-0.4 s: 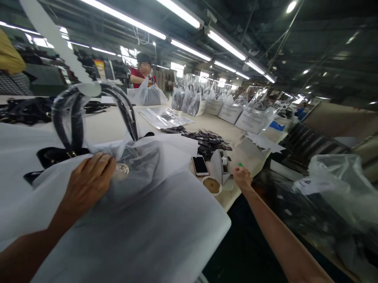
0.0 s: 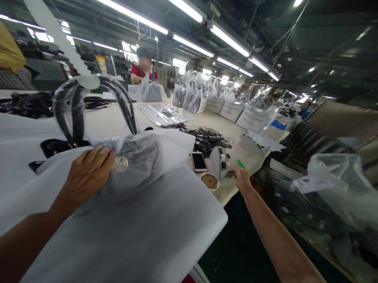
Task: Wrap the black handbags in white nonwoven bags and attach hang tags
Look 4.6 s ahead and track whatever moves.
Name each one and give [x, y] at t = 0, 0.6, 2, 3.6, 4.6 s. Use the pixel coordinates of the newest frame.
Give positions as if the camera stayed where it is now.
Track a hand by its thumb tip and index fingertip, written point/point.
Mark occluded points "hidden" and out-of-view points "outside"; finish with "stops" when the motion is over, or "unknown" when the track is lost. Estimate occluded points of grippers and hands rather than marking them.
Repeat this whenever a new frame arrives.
white nonwoven wrapping sheet: [121, 171] [129, 169] [122, 168] stops
left hand: [110, 163]/[120, 154] [107, 164]/[119, 154] [106, 157]/[109, 137] [154, 198]/[156, 191] [143, 208]/[152, 198]
right hand: [234, 161]/[233, 162] [229, 189]/[231, 191] [129, 174]/[136, 183] [201, 153]/[200, 156] [168, 218]/[164, 214]

